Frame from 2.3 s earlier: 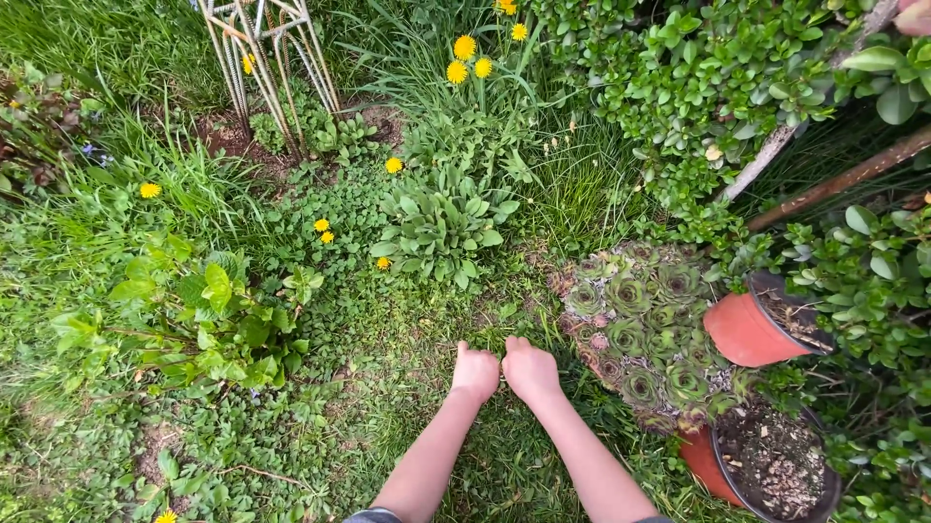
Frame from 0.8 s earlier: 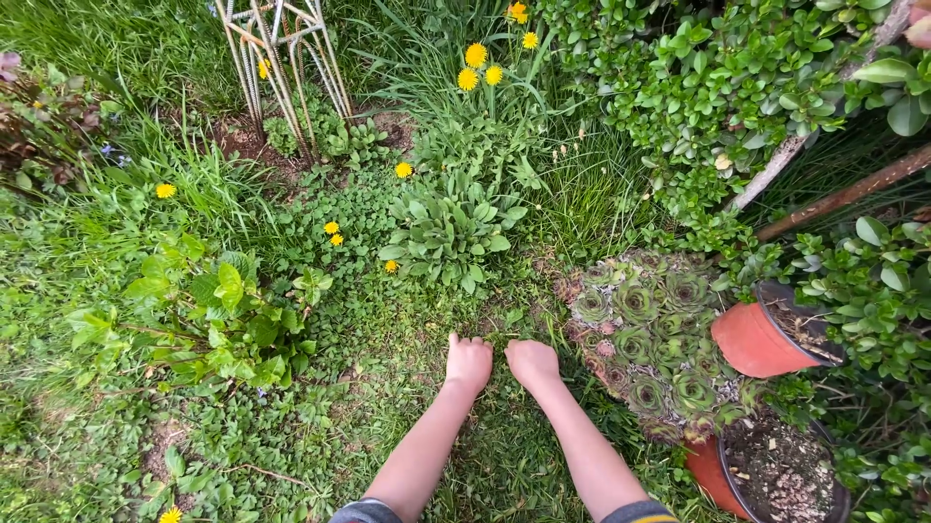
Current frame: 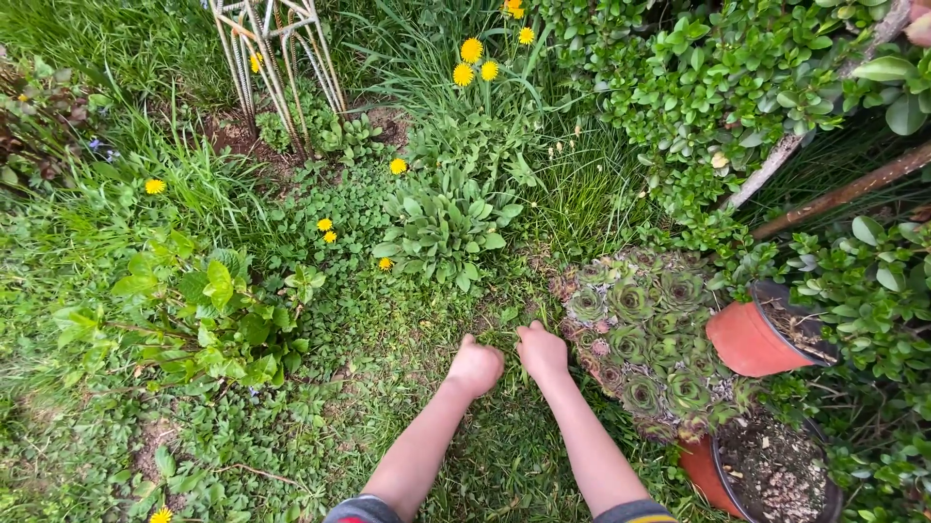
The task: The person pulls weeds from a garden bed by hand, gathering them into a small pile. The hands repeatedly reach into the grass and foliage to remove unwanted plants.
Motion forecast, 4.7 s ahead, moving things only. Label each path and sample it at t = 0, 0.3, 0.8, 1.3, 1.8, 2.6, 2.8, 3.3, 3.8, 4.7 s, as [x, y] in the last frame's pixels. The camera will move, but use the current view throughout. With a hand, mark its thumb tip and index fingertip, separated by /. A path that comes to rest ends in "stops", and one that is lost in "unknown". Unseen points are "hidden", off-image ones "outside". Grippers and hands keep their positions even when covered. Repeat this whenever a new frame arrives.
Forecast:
tuft of green grass and weeds: [535, 315] [529, 322] [527, 366] [540, 327] [543, 332] [560, 370] [548, 339] [542, 379] [547, 363] [552, 384]
left hand: [487, 368]/[487, 369] [525, 376]/[520, 382] [523, 357]/[522, 337] [516, 340]/[520, 353] [514, 353]/[515, 353] [534, 359]/[530, 376] [515, 377]/[513, 385] [526, 385]/[527, 381] [513, 377]/[521, 393] [510, 391]/[494, 385]
right hand: [516, 347]/[519, 338] [523, 342]/[525, 348] [523, 380]/[530, 394] [531, 350]/[538, 336] [537, 354]/[530, 358] [554, 397]/[560, 379] [535, 375]/[548, 352] [552, 371]/[544, 379] [543, 374]/[541, 373] [551, 395]/[545, 401]

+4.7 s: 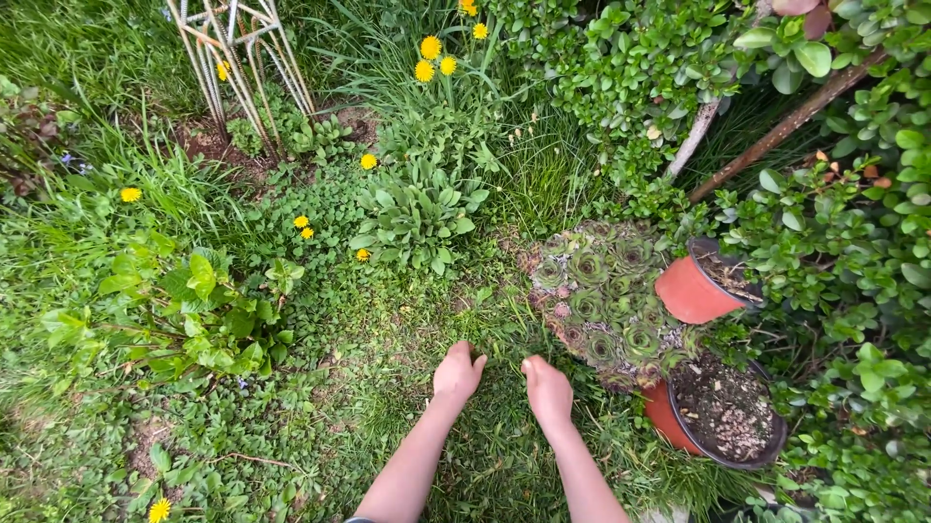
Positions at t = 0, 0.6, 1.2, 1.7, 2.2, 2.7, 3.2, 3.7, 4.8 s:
tuft of green grass and weeds: [527, 353] [496, 361] [499, 379] [510, 370] [501, 419] [521, 400] [509, 392] [514, 400] [505, 437]
left hand: [488, 363]/[474, 359] [480, 412]/[473, 423] [473, 396]/[461, 386] [490, 439]/[480, 445] [502, 396]/[477, 409] [490, 405]/[485, 418] [496, 432]/[474, 412] [476, 417]/[477, 418] [491, 432]/[488, 427]
right hand: [526, 362]/[521, 370] [491, 386]/[486, 365] [500, 394]/[500, 398] [488, 388]/[517, 378] [490, 426]/[500, 443] [503, 409]/[532, 416] [507, 398]/[515, 408] [521, 416]/[520, 431] [498, 449]/[499, 446]

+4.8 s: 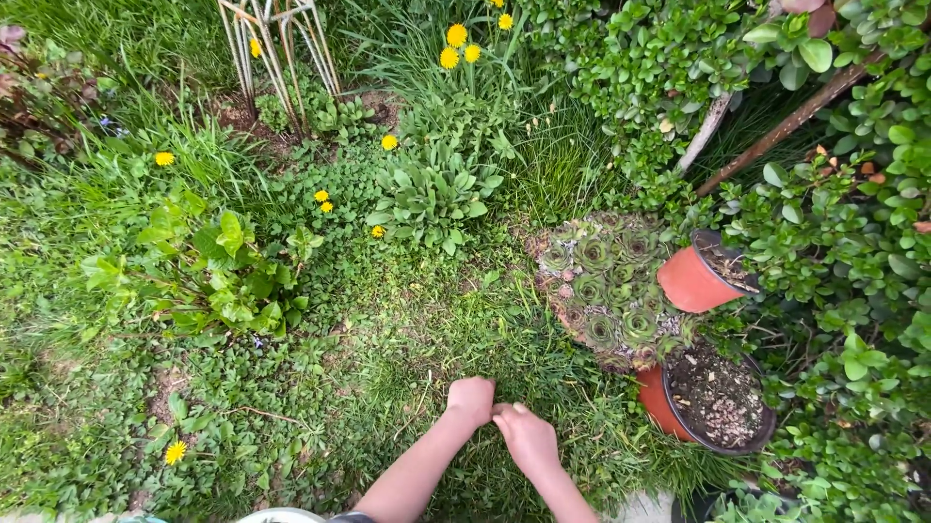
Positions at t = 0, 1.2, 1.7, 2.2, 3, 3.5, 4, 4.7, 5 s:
tuft of green grass and weeds: [500, 407] [510, 410] [543, 400] [524, 400] [514, 403] [495, 431] [514, 415] [502, 442] [497, 406]
left hand: [488, 401]/[486, 397] [486, 408]/[487, 408] [504, 405]/[495, 418] [497, 428]/[480, 394] [481, 445]/[476, 447] [492, 426]/[466, 402] [468, 411]/[463, 416] [459, 405]/[442, 380] [447, 419]/[448, 420]
right hand: [493, 416]/[494, 415] [522, 415]/[520, 433] [544, 409]/[543, 415] [521, 404]/[528, 415] [493, 404]/[522, 420] [493, 433]/[505, 448] [492, 431]/[521, 429] [497, 449]/[505, 457] [495, 424]/[490, 418]

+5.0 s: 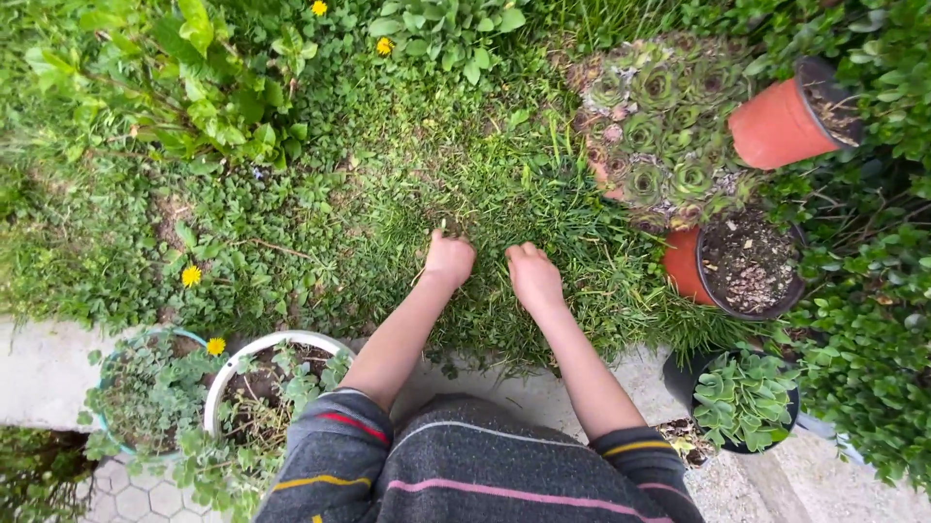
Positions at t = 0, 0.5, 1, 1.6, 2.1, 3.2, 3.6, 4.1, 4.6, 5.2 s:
left hand: [461, 258]/[462, 259] [432, 261]/[423, 243] [480, 305]/[472, 278] [522, 306]/[522, 289] [611, 308]/[638, 257] [369, 225]/[366, 227] [390, 233]/[391, 242] [366, 243]/[369, 247] [384, 240]/[381, 245] [383, 246]/[382, 253]
right hand: [512, 264]/[508, 259] [435, 230]/[440, 193] [491, 304]/[479, 289] [554, 301]/[543, 297] [620, 318]/[631, 280] [395, 224]/[389, 204] [399, 239]/[400, 235] [381, 242]/[381, 237] [402, 247]/[401, 243] [383, 239]/[384, 238]

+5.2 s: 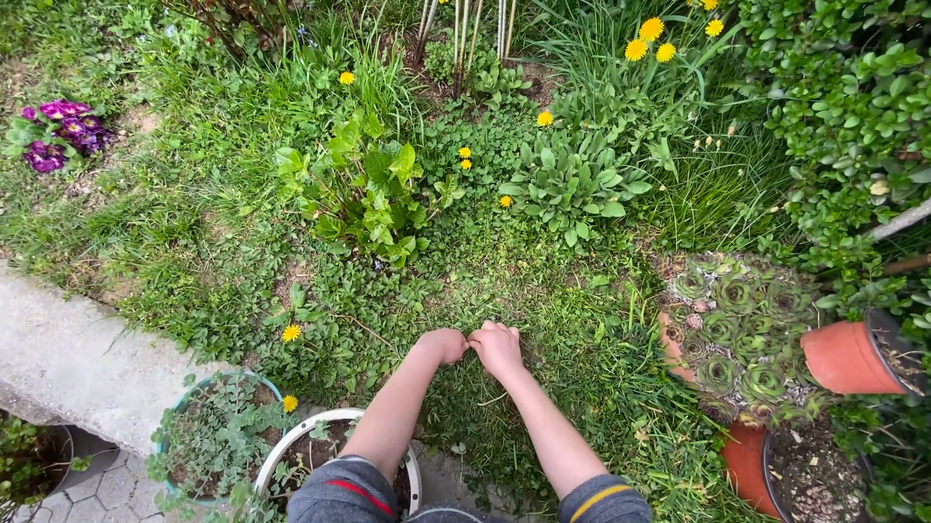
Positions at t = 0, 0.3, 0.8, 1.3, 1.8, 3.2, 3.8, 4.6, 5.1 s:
left hand: [465, 350]/[459, 355] [456, 341]/[451, 340] [458, 343]/[451, 345] [468, 344]/[460, 342] [480, 333]/[474, 339] [517, 293]/[509, 294] [511, 230]/[505, 228] [512, 236]/[513, 249] [514, 248]/[514, 244]
right hand: [469, 344]/[470, 343] [468, 350]/[471, 343] [483, 355]/[495, 362] [479, 338]/[488, 341] [500, 345]/[515, 344] [537, 293]/[537, 289] [528, 228]/[534, 226] [516, 246]/[517, 253] [518, 231]/[520, 234]

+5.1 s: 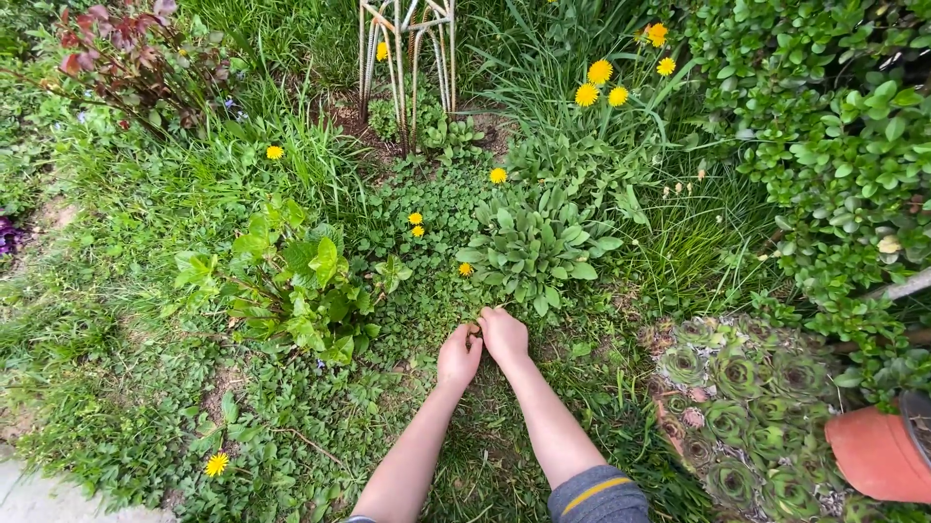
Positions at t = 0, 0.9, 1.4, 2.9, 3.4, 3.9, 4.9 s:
left hand: [476, 338]/[476, 332] [478, 332]/[471, 347] [466, 352]/[462, 359] [452, 342]/[430, 335] [436, 339]/[437, 344] [448, 357]/[441, 364] [426, 348]/[420, 359]
right hand: [478, 320]/[482, 321] [472, 321]/[497, 336] [471, 321]/[486, 334] [480, 353]/[488, 364] [458, 353]/[465, 358] [431, 337]/[456, 342] [426, 339]/[450, 356]

